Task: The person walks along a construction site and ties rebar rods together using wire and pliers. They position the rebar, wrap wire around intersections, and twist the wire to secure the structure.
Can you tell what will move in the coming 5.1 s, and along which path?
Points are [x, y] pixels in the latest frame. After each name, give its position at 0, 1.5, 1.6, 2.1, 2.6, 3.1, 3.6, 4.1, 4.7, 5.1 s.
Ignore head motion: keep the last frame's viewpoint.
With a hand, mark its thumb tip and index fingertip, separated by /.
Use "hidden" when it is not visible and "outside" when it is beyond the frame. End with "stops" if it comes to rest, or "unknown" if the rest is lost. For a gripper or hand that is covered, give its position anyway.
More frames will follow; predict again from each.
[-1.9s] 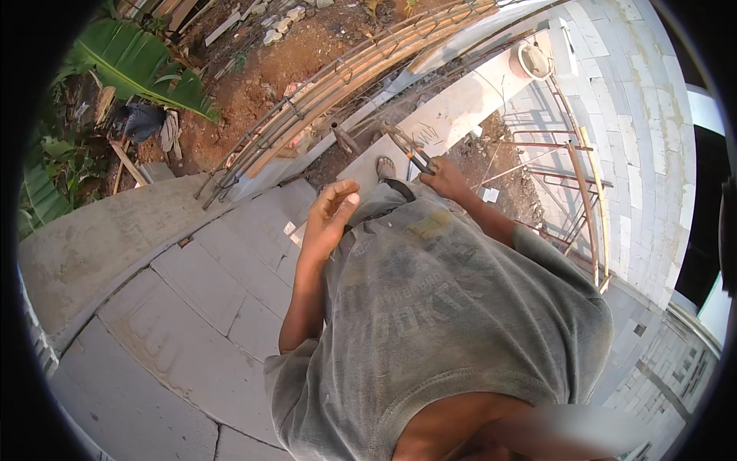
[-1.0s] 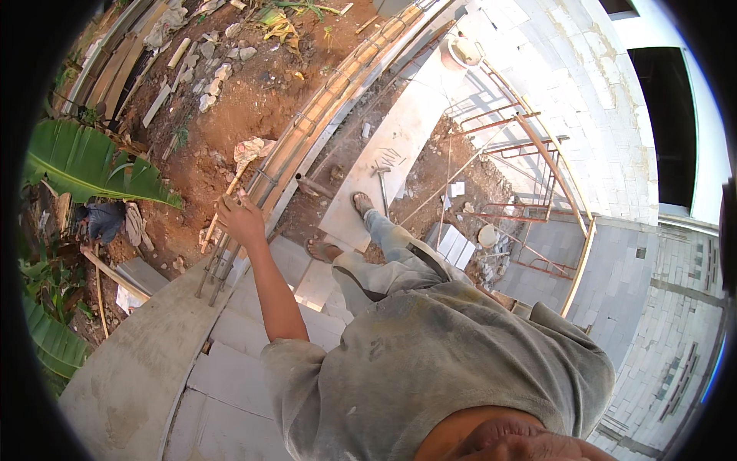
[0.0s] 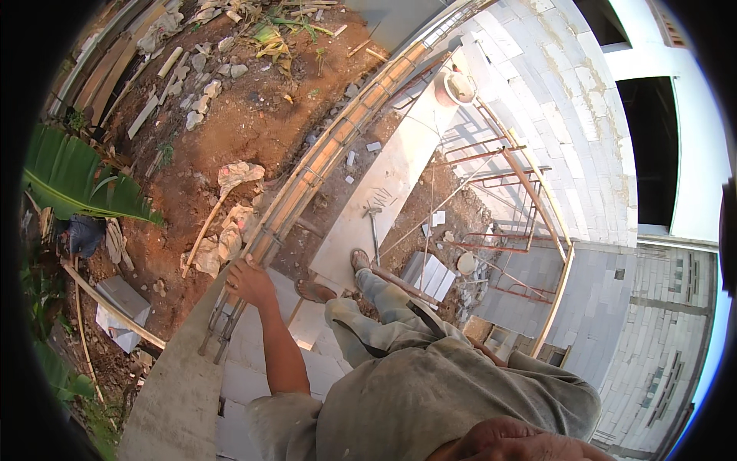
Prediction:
steel tying pliers: hidden hidden hidden [450, 216] [457, 211] [463, 206] hidden hidden hidden hidden
left hand: [249, 257]/[240, 263] [239, 261]/[224, 261] [253, 275]/[238, 276] [285, 235]/[265, 233] [308, 198]/[289, 194] [297, 191]/[285, 191] [303, 194]/[290, 197] [300, 194]/[286, 196] [289, 212]/[273, 210] [316, 160]/[292, 159]
right hand: [460, 352]/[461, 353] [419, 305]/[421, 309] [413, 302]/[415, 303] [451, 231]/[453, 240] [467, 261]/[469, 268] [470, 254]/[473, 260] [475, 257]/[479, 263] [474, 262]/[478, 267] [472, 261]/[473, 268] [465, 246]/[466, 252]

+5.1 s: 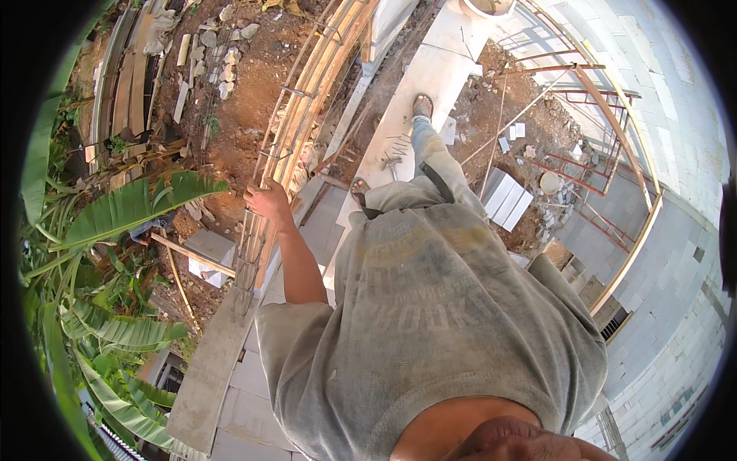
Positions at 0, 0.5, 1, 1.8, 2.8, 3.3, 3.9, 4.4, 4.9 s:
steel tying pliers: hidden [555, 132] [548, 94] [529, 36] [546, 36] [543, 33] [512, 8] outside [418, 8]
left hand: [270, 176]/[251, 182] [321, 72]/[292, 63] [328, 65]/[300, 60] [336, 75]/[313, 71] [325, 79]/[314, 76] [328, 80]/[312, 76] [334, 81]/[302, 82] [343, 52]/[307, 58] [352, 31]/[330, 24]
right hand: [476, 220]/[479, 227] [552, 146]/[554, 155] [560, 99]/[566, 106] [548, 43]/[557, 43] [562, 46]/[571, 51] [558, 43]/[567, 48] [525, 19]/[534, 29] [489, 1]/[489, 10] outside/[410, 3]

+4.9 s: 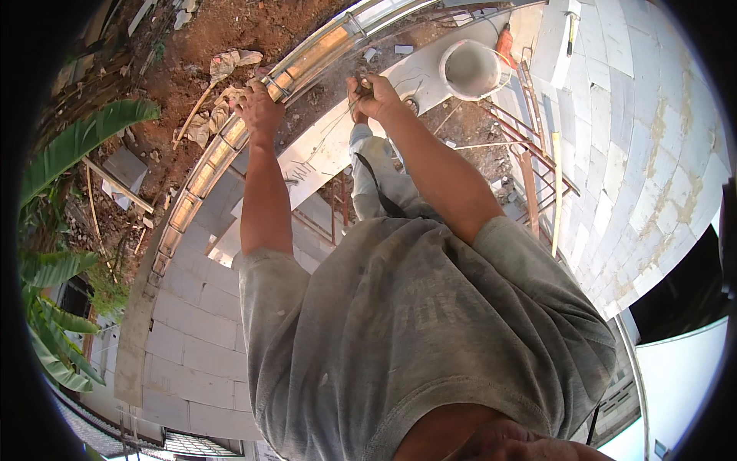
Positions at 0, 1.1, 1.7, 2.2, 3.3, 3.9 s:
steel tying pliers: [362, 88] [441, 93] [478, 133] [502, 162] [599, 104] [619, 82]
thin piece of tie wire: hidden hidden hidden hidden [603, 123] [631, 85]
left hand: [273, 103]/[255, 84] [267, 107]/[244, 84] [268, 65]/[246, 50] outside outside outside
right hand: [364, 75]/[358, 76] [444, 95]/[434, 89] [502, 171]/[495, 170] [505, 168]/[496, 168] [600, 114]/[595, 126] [622, 94]/[618, 107]

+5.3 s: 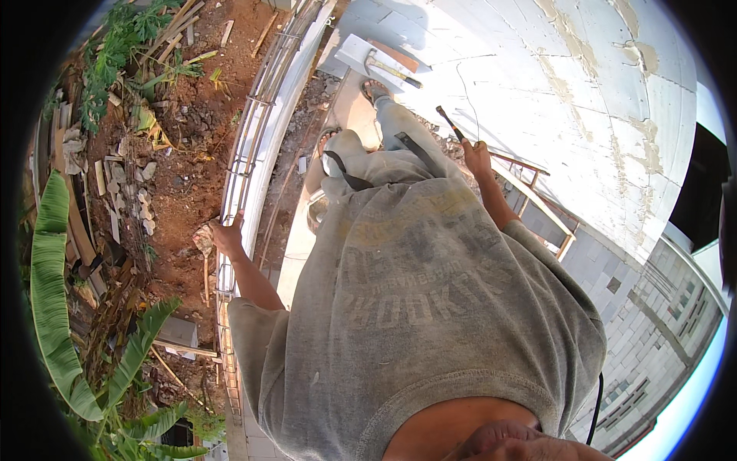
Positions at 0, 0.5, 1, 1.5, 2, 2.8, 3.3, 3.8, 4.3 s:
steel tying pliers: [451, 126] [453, 123] [452, 72] [440, 66] [438, 72] [432, 74] [439, 100] [441, 117] [414, 96]
thin piece of tie wire: [466, 96] [455, 93] [450, 48] [431, 42] [433, 48] [426, 50] [439, 74] [446, 90] [421, 80]
left hand: [243, 211]/[210, 221] [244, 214]/[214, 223] [258, 199]/[230, 217] [263, 195]/[232, 214] [264, 195]/[229, 220] [266, 188]/[230, 213] [268, 190]/[231, 206] [268, 195]/[234, 205] [255, 148]/[226, 158]
right hand: [463, 138]/[473, 149] [466, 134]/[478, 138] [473, 82]/[486, 86] [460, 68]/[473, 72] [457, 77]/[470, 79] [452, 76]/[465, 78] [457, 108]/[470, 112] [461, 126]/[474, 134] [426, 106]/[438, 109]

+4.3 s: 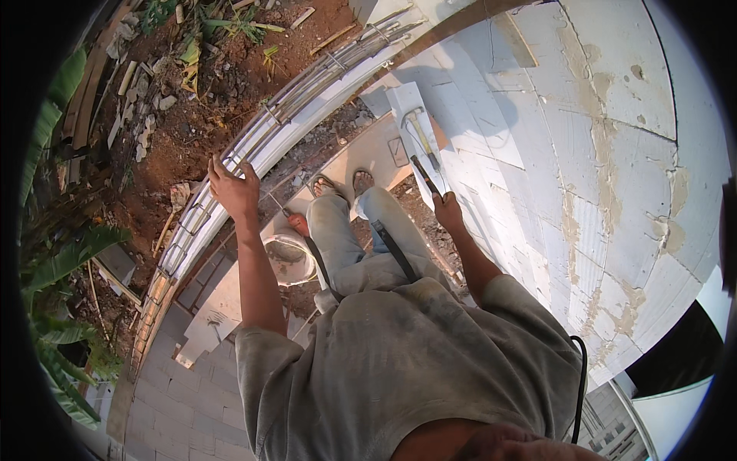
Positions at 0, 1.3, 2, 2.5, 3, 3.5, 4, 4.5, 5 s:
steel tying pliers: [426, 179] [379, 149] [379, 145] [377, 145] [376, 146] [389, 164] [389, 164] hidden hidden
thin piece of tie wire: [441, 165] hidden hidden hidden hidden [386, 114] [360, 73] [367, 51] [364, 67]
left hand: [248, 160]/[218, 155] [322, 41]/[297, 47] [328, 81]/[305, 81] [330, 78]/[306, 88] [318, 70]/[307, 88] [323, 70]/[309, 86] [332, 78]/[309, 84] [321, 76]/[313, 76] [316, 78]/[307, 82]
right hand: [432, 193]/[443, 200] [383, 153]/[384, 157] [378, 147]/[378, 154] [378, 146]/[378, 152] [380, 143]/[379, 149] [386, 121]/[382, 118] [365, 82]/[362, 80] [366, 57]/[358, 47] [361, 72]/[357, 82]

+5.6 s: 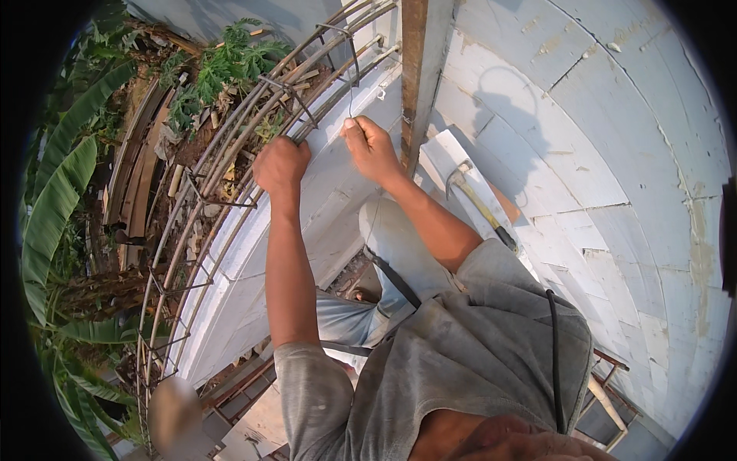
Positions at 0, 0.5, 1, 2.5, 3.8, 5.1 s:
thin piece of tie wire: [350, 108] [385, 119] [407, 127] [368, 104] [454, 239] [372, 158]
left hand: [299, 145]/[286, 153] [299, 144]/[284, 151] [299, 144]/[284, 150] [308, 138]/[286, 143] [307, 137]/[282, 142] [283, 157]/[264, 158]
right hand: [347, 122]/[344, 137] [391, 142]/[384, 161] [411, 137]/[402, 155] [368, 113]/[366, 134] [449, 245]/[449, 246] [374, 165]/[372, 171]

